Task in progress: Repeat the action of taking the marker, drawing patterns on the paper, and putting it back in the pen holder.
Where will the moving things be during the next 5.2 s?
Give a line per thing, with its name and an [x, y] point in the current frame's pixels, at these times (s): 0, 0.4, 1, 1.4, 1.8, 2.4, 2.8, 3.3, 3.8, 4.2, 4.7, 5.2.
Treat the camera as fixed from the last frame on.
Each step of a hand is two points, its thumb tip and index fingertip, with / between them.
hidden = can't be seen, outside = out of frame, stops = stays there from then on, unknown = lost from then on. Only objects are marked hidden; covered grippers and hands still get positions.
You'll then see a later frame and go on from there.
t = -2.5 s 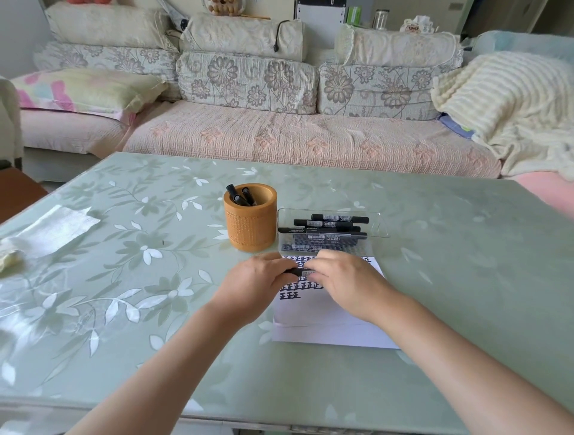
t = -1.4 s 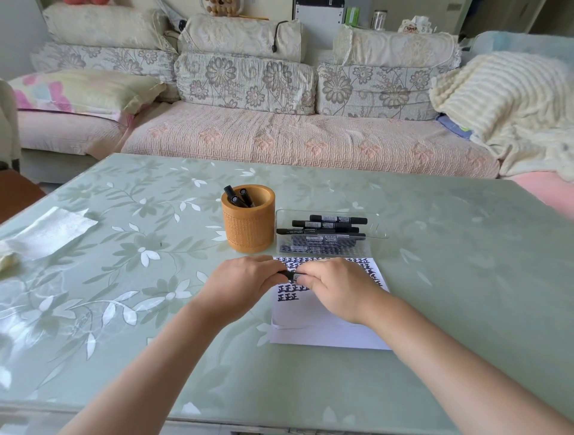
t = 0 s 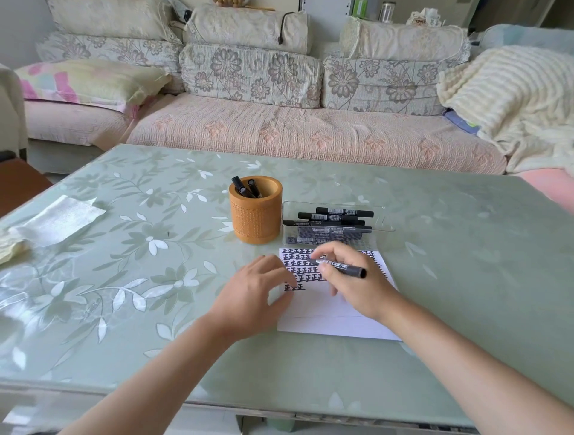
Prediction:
black marker: [339, 266] [338, 276] [337, 281] [339, 283] [338, 284] [347, 271] [331, 259] [319, 256] [308, 257] [305, 259] [294, 249] [287, 159]
black marker cap: hidden [267, 263] [267, 263] [267, 263] [267, 263] [267, 263] [267, 263] [273, 254] [282, 256] [285, 258] [277, 244] [296, 139]
left hand: [290, 290]/[294, 286] [291, 307]/[292, 304] [293, 307]/[297, 301] [292, 307]/[296, 300] [292, 307]/[296, 302] [294, 306]/[297, 300] [266, 261]/[271, 247] [271, 256]/[274, 251] [279, 259]/[285, 254] [281, 257]/[287, 256] [273, 249]/[277, 237] [295, 305]/[287, 253]
right hand: [320, 265]/[314, 261] [317, 278]/[326, 279] [315, 282]/[329, 284] [317, 284]/[332, 286] [317, 285]/[331, 286] [320, 274]/[329, 274] [331, 257]/[308, 240] [319, 262]/[315, 252] [314, 260]/[307, 253] [300, 262]/[301, 256] [298, 251]/[289, 248] [282, 160]/[285, 157]

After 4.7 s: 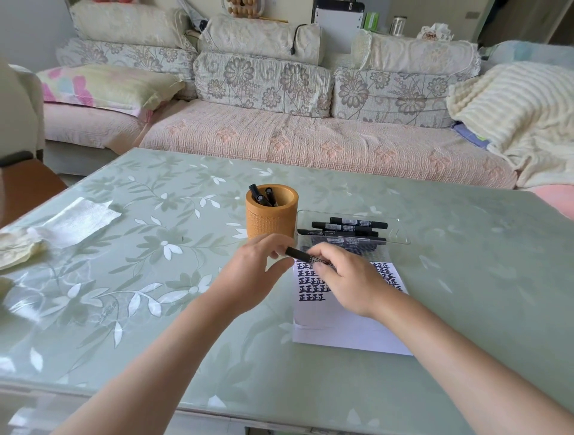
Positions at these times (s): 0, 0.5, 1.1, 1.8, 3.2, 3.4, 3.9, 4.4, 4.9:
black marker: [310, 259] [306, 169] [288, 192] stops
black marker: [341, 227] [341, 227] [341, 227] [329, 223] [325, 272] [325, 273] [337, 270] [350, 270] [358, 288]
black marker cap: [294, 253] [317, 149] [289, 184] stops
black marker cap: hidden hidden hidden hidden [319, 270] [319, 272] [300, 261] [286, 274] [287, 274]
left hand: [290, 259]/[294, 246] [311, 316]/[302, 262] [310, 299]/[300, 257] [313, 303]/[303, 259] [321, 270]/[322, 268] [317, 269]/[314, 279] [302, 259]/[302, 263] [289, 275]/[290, 266] [322, 309]/[323, 306]
right hand: [315, 261]/[306, 258] [302, 170]/[305, 167] [304, 191]/[294, 184] [319, 219]/[321, 215] [331, 269]/[329, 270] [333, 276]/[332, 273] [345, 269]/[339, 268] [346, 271]/[334, 269] [337, 289]/[341, 284]

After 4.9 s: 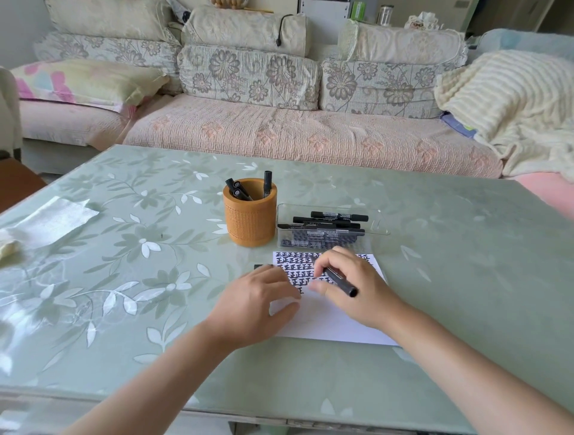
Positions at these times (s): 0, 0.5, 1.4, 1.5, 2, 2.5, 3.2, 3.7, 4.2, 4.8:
black marker: [338, 280] [338, 283] [337, 287] [338, 289] [338, 288] [351, 276] [330, 275] [315, 255] [303, 260] [305, 251]
black marker cap: [259, 266] [259, 266] [259, 266] [259, 266] [259, 266] [259, 266] [264, 271] [268, 257] [276, 260] [287, 249]
left hand: [298, 302]/[300, 299] [298, 318]/[300, 307] [297, 318]/[300, 308] [297, 317]/[300, 308] [297, 317]/[302, 307] [298, 315]/[302, 307] [266, 269]/[267, 261] [268, 260]/[270, 257] [278, 261]/[281, 261] [289, 247]/[293, 249]
right hand: [312, 282]/[316, 277] [313, 283]/[324, 286] [316, 285]/[329, 287] [317, 288]/[330, 288] [315, 289]/[328, 291] [323, 277]/[333, 279] [317, 259]/[309, 255] [318, 257]/[308, 248] [302, 271]/[298, 255] [307, 252]/[299, 254]

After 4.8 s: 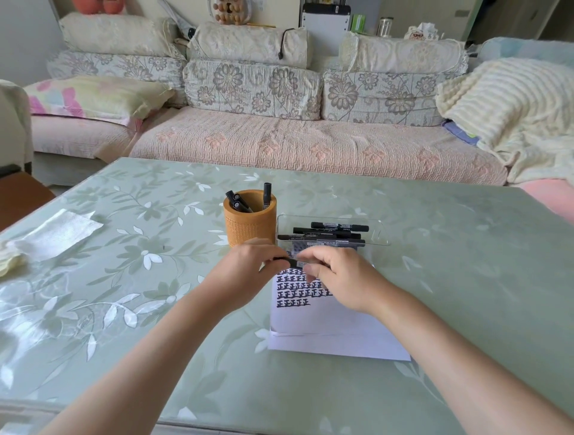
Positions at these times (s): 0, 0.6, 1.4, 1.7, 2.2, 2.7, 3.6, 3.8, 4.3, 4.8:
black marker: [303, 264] [319, 225] [263, 192] [265, 205] hidden hidden hidden hidden hidden hidden
black marker: [311, 238] [311, 238] [311, 238] [311, 238] [311, 238] [303, 239] [324, 245] [323, 260] [318, 278] [321, 280]
black marker cap: [284, 262] [311, 210] [263, 179] hidden hidden hidden hidden hidden hidden hidden
black marker cap: hidden hidden hidden hidden hidden hidden [298, 245] [300, 259] [300, 277] [309, 281]
left hand: [287, 260]/[291, 261] [274, 198]/[279, 182] [242, 198]/[251, 182] [256, 183]/[265, 169] [268, 212]/[257, 190] [267, 215]/[258, 188] [307, 249]/[312, 238] [310, 264]/[315, 253] [308, 283]/[305, 274] [316, 281]/[302, 288]
right hand: [306, 264]/[298, 266] [318, 228]/[310, 223] [263, 193]/[261, 190] [262, 199]/[258, 211] [304, 226]/[296, 222] [285, 237]/[282, 235] [346, 250]/[343, 241] [341, 268]/[337, 257] [326, 281]/[322, 278] [329, 286]/[328, 282]

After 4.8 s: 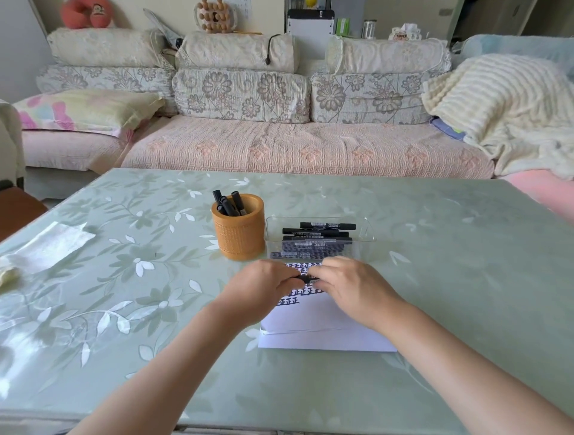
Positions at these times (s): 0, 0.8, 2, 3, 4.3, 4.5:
black marker: [310, 279] [294, 281] [312, 273] [320, 295] [322, 300] [328, 293]
black marker cap: [296, 279] [285, 281] [248, 276] stops
left hand: [303, 279]/[290, 287] [287, 282]/[281, 293] [260, 269]/[261, 260] [291, 326]/[295, 321] stops
right hand: [316, 283]/[315, 280] [300, 284]/[301, 284] [336, 276]/[302, 261] [309, 297]/[320, 297] [309, 304]/[320, 302] [315, 296]/[325, 295]

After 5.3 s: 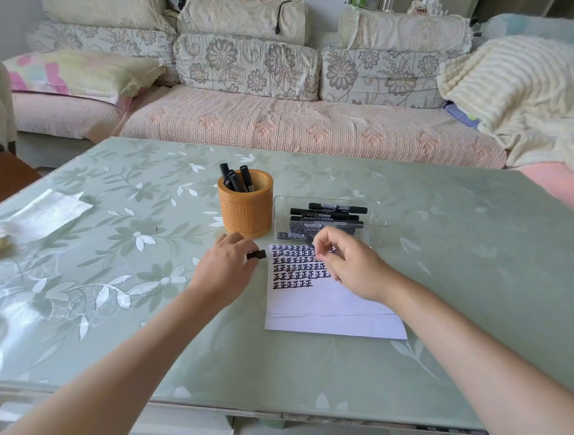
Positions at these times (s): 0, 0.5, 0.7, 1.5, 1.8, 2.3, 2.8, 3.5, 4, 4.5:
black marker: [330, 251] [317, 249] [305, 252] [291, 257] [295, 209] [259, 164] [248, 181] hidden hidden hidden
black marker: [338, 208] [338, 208] [338, 208] [338, 208] [338, 208] hidden hidden [311, 209] [305, 203] [321, 245]
black marker cap: [257, 255] [272, 251] [276, 254] [272, 254] [281, 195] [256, 144] hidden hidden hidden hidden
left hand: [256, 255]/[258, 250] [270, 253]/[274, 248] [274, 257]/[278, 250] [277, 254]/[279, 250] [233, 185]/[231, 170] [223, 180]/[228, 157] [247, 187]/[255, 162] [254, 197]/[248, 162] [284, 213]/[293, 190] [301, 245]/[307, 235]
right hand: [323, 255]/[319, 256] [318, 251]/[309, 243] [314, 254]/[305, 246] [292, 259]/[282, 253] [292, 213]/[285, 205] [258, 164]/[259, 161] [276, 179]/[269, 173] [295, 206]/[299, 203] [324, 213]/[323, 203] [334, 257]/[327, 244]

